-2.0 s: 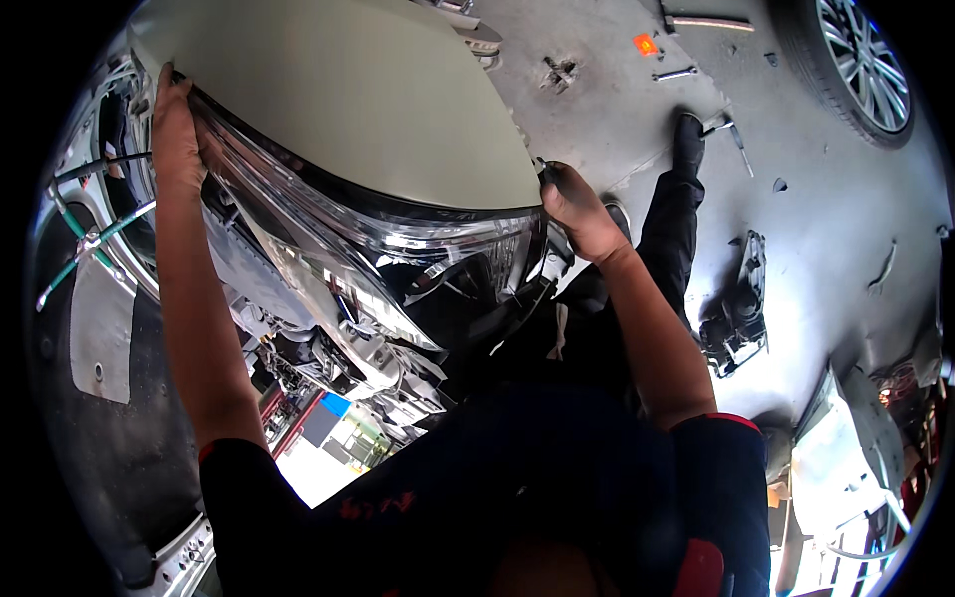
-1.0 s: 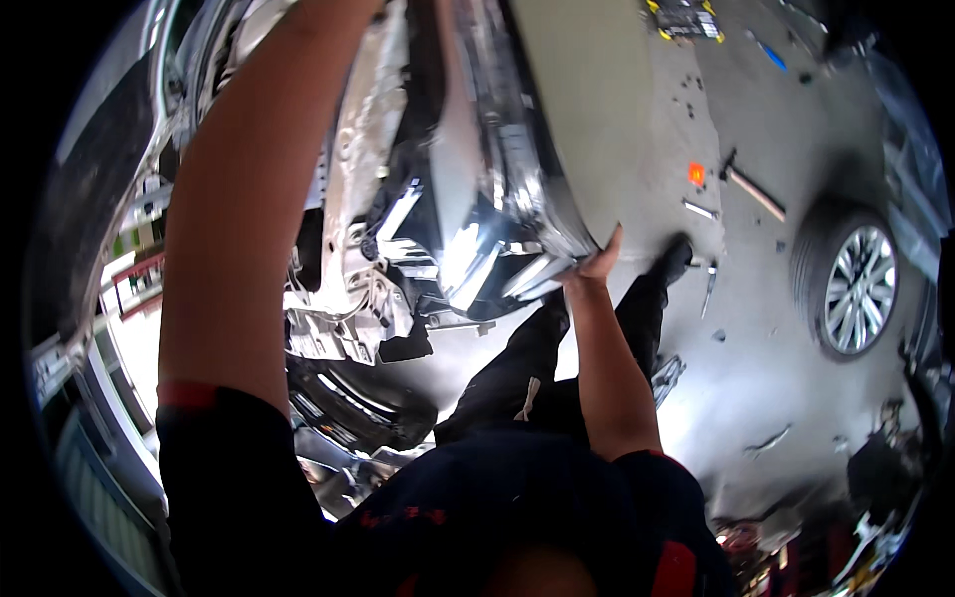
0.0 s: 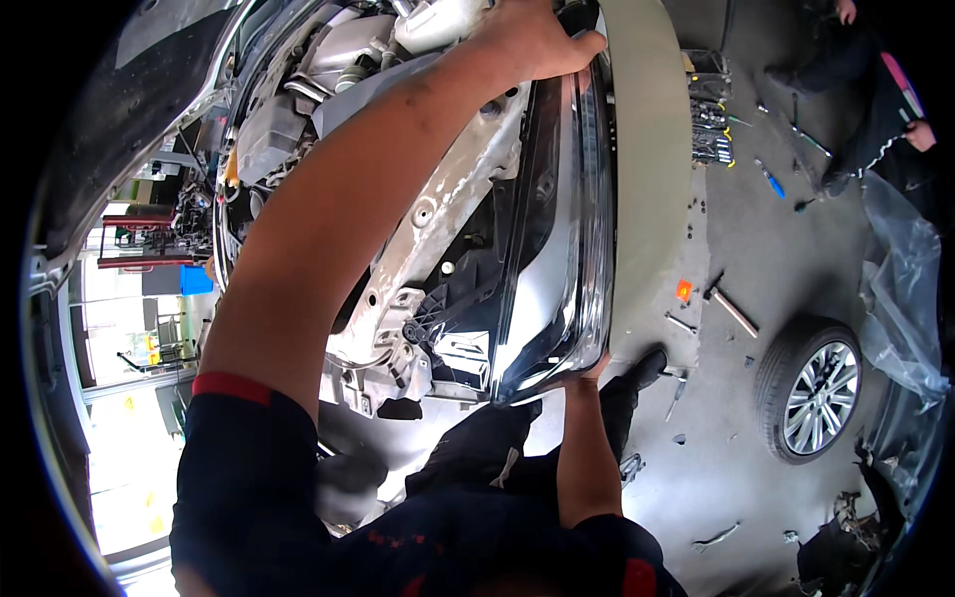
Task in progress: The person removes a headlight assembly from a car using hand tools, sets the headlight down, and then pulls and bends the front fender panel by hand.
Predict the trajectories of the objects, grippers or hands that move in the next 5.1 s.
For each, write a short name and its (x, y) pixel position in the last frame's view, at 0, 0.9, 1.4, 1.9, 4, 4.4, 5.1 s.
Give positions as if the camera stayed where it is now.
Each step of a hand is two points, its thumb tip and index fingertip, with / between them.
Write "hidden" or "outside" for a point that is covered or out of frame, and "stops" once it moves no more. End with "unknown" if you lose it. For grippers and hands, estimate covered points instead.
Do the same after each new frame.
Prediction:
car headlight assembly: (545, 246) (548, 248) (540, 250) (537, 257) (459, 444) (622, 578) outside
left hand: (592, 38)/(532, 13) (602, 59)/(547, 4) (598, 55)/(555, 5) (593, 9)/(565, 4) (218, 521)/(129, 400) unknown
right hand: (610, 327)/(588, 305) (606, 337)/(583, 314) (598, 334)/(576, 313) (596, 322)/(570, 301) (713, 437)/(681, 431) (733, 493)/(705, 486) (760, 545)/(740, 536)

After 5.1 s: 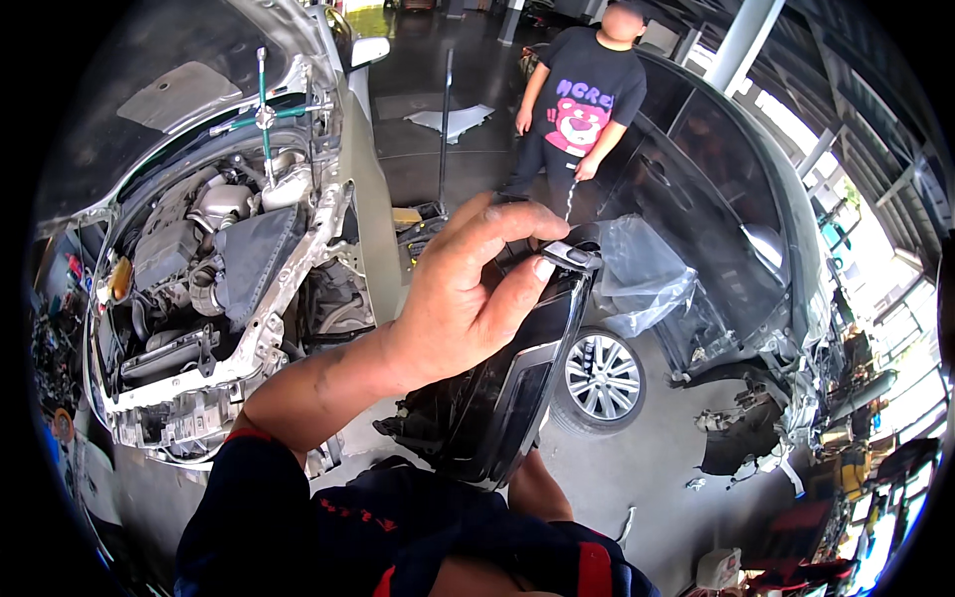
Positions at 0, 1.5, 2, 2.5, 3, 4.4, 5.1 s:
car headlight assembly: (504, 381) (520, 358) (522, 352) (509, 347) (514, 352) stops
left hand: (541, 261)/(551, 230) (574, 247)/(581, 245) (564, 245)/(574, 244) (570, 281)/(546, 218) (568, 266)/(536, 219) (569, 264)/(538, 222) (570, 254)/(536, 221)
right hand: (550, 390)/(522, 387) (561, 390)/(527, 368) (562, 392)/(537, 381) (573, 401)/(554, 401) (585, 406)/(567, 408) stops

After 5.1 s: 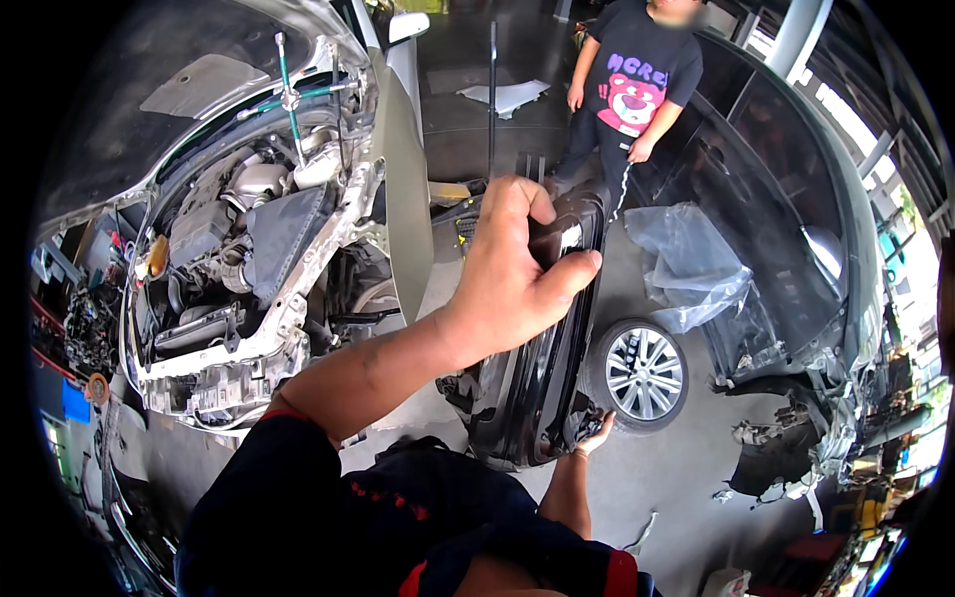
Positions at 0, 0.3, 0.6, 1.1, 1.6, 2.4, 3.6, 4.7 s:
car headlight assembly: (537, 351) (547, 354) (546, 361) (574, 336) (665, 338) (662, 369) (641, 384) (635, 380)
left hand: (583, 257)/(540, 215) (604, 269)/(566, 228) (616, 280)/(590, 218) (645, 235)/(617, 206) (679, 207)/(668, 215) (607, 292)/(611, 299) (594, 324)/(595, 330) (585, 326)/(586, 333)
right hand: (619, 410)/(600, 414) (615, 420)/(596, 424) (596, 430)/(581, 432) (613, 443)/(596, 444) (696, 412)/(684, 403) (705, 377)/(696, 392) (683, 387)/(677, 400) (677, 386)/(664, 394)

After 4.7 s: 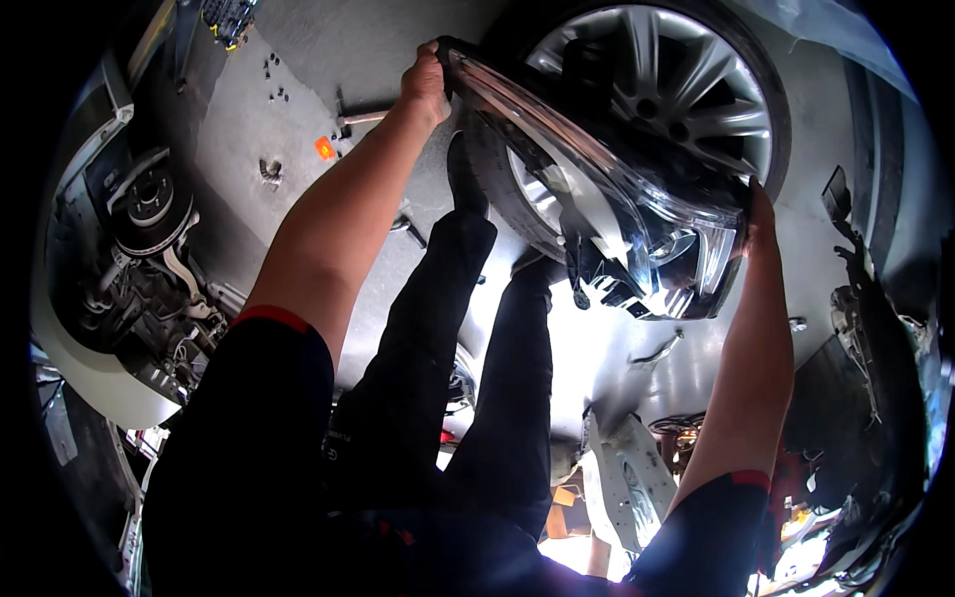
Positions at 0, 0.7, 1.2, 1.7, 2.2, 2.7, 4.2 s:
car headlight assembly: (604, 187) (564, 147) stops
olive-gray fender panel: (52, 328) (52, 328) (52, 328) (52, 328) (52, 328) (89, 293) (98, 288)
left hand: (436, 42)/(458, 49) (430, 93)/(450, 88) (257, 366)/(260, 353) (207, 385)/(202, 371) (189, 361)/(180, 344) (191, 381)/(181, 374) (192, 380)/(186, 377)
right hand: (752, 177)/(717, 180) (792, 221)/(786, 217) (340, 249)/(353, 233) (124, 433)/(116, 429) (138, 419)/(132, 413) (117, 422)/(116, 414) (109, 403)/(104, 396)

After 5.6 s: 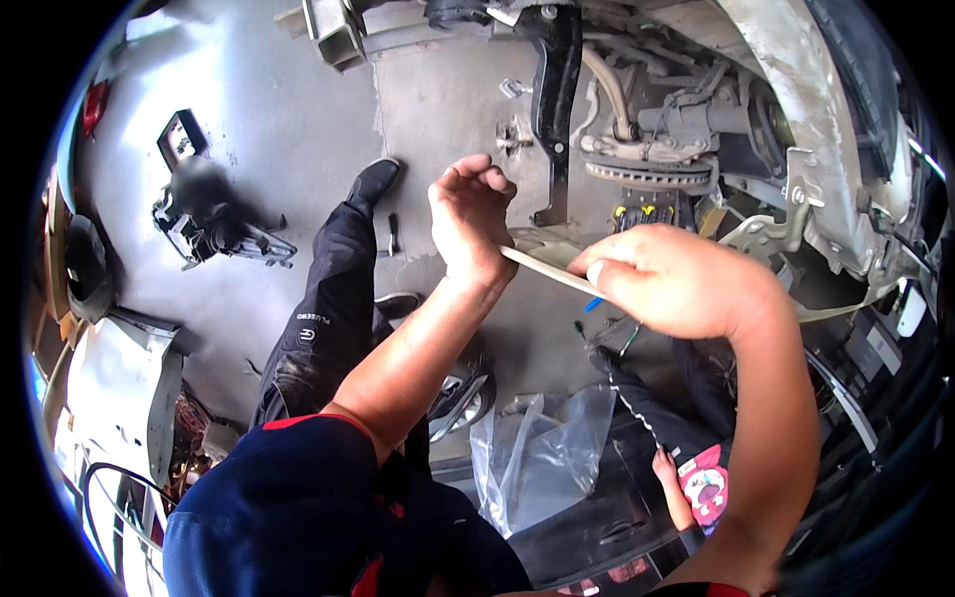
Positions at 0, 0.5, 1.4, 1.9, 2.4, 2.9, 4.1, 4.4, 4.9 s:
olive-gray fender panel: (701, 291) (690, 322) (690, 321) (685, 330) (681, 343) stops
left hand: (448, 170)/(481, 161) (436, 170)/(490, 163) (430, 172)/(486, 162) (428, 172)/(486, 161) (440, 166)/(493, 162) (444, 174)/(492, 172) (483, 179)/(527, 192) (486, 171)/(528, 192) (492, 165)/(532, 190)
right hand: (605, 282)/(602, 278) (645, 256)/(625, 234) (658, 270)/(646, 275) (635, 285)/(627, 301) (651, 295)/(645, 311) (655, 280)/(653, 263) (620, 298)/(611, 296) stops

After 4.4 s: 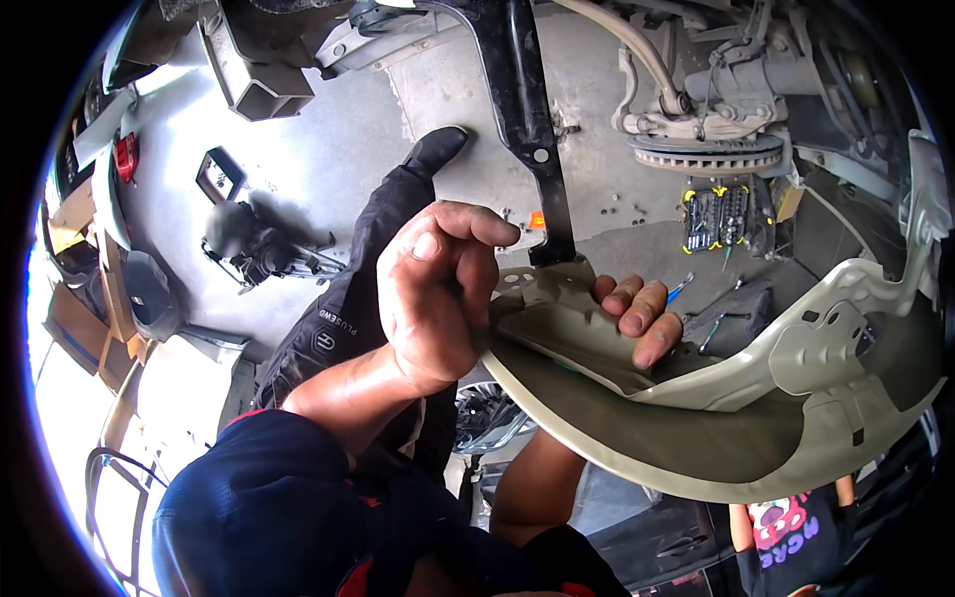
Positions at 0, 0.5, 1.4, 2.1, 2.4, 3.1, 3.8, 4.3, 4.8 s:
olive-gray fender panel: (724, 436) (725, 438) (727, 438) (732, 439) (744, 376) (793, 396) (797, 369) (809, 391) (806, 382)
left hand: (411, 228)/(503, 232) (417, 217)/(509, 228) (432, 212)/(523, 225) (436, 215)/(523, 224) (413, 207)/(490, 194) (484, 206)/(525, 226) (474, 194)/(501, 236) (466, 204)/(518, 193) (459, 196)/(518, 185)
right hand: (648, 365)/(639, 364) (649, 367)/(639, 364) (651, 372)/(638, 368) (652, 371)/(636, 365) (718, 384)/(678, 308) (504, 286)/(597, 306) (484, 269)/(574, 292) (757, 324)/(778, 343) (715, 312)/(777, 352)

